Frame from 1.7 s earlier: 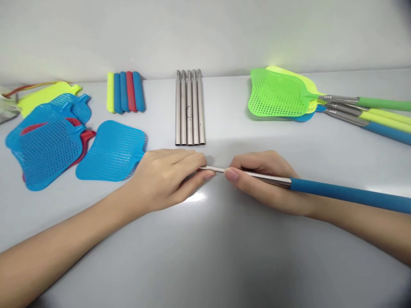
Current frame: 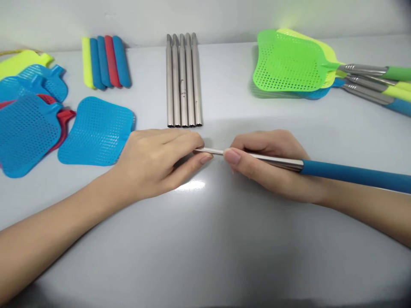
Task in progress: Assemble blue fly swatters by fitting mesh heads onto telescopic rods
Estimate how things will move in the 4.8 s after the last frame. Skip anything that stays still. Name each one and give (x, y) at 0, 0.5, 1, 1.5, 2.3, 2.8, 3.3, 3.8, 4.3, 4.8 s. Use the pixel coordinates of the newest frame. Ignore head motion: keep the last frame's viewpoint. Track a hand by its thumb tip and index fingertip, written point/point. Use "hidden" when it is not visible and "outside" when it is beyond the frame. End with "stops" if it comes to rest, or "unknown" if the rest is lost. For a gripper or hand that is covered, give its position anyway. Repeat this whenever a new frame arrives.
blue fly swatter with telescopic metal rod: (252, 156) (253, 156) (253, 156) (254, 156) (268, 157) (273, 153) (269, 152) (267, 151) (261, 154) (256, 155)
left hand: (204, 158)/(196, 158) (205, 157)/(197, 157) (203, 157)/(197, 156) (203, 157)/(197, 155) (199, 152)/(191, 156) (195, 149)/(185, 155) (197, 151)/(187, 155) (197, 150)/(188, 155) (198, 153)/(194, 151) (203, 155)/(204, 153)
right hand: (223, 161)/(242, 179) (222, 157)/(241, 178) (225, 156)/(242, 179) (224, 157)/(244, 178) (235, 150)/(269, 176) (235, 148)/(271, 173) (233, 147)/(263, 174) (233, 146)/(262, 174) (232, 146)/(258, 173) (225, 150)/(250, 176)

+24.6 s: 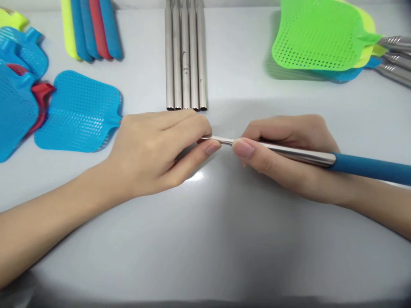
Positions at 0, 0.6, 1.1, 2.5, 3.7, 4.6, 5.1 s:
blue fly swatter with telescopic metal rod: (274, 148) (277, 148) (279, 148) (291, 148) (292, 150) (292, 147) (295, 145)
left hand: (208, 145)/(203, 143) (211, 143)/(202, 145) (212, 142)/(201, 143) (206, 147)/(197, 152) (210, 150)/(194, 159) (207, 146)/(187, 153) (207, 148)/(196, 149)
right hand: (228, 157)/(251, 171) (235, 148)/(252, 173) (233, 149)/(252, 171) (245, 136)/(276, 166) (246, 140)/(283, 160) (254, 139)/(285, 156) (253, 140)/(280, 167)

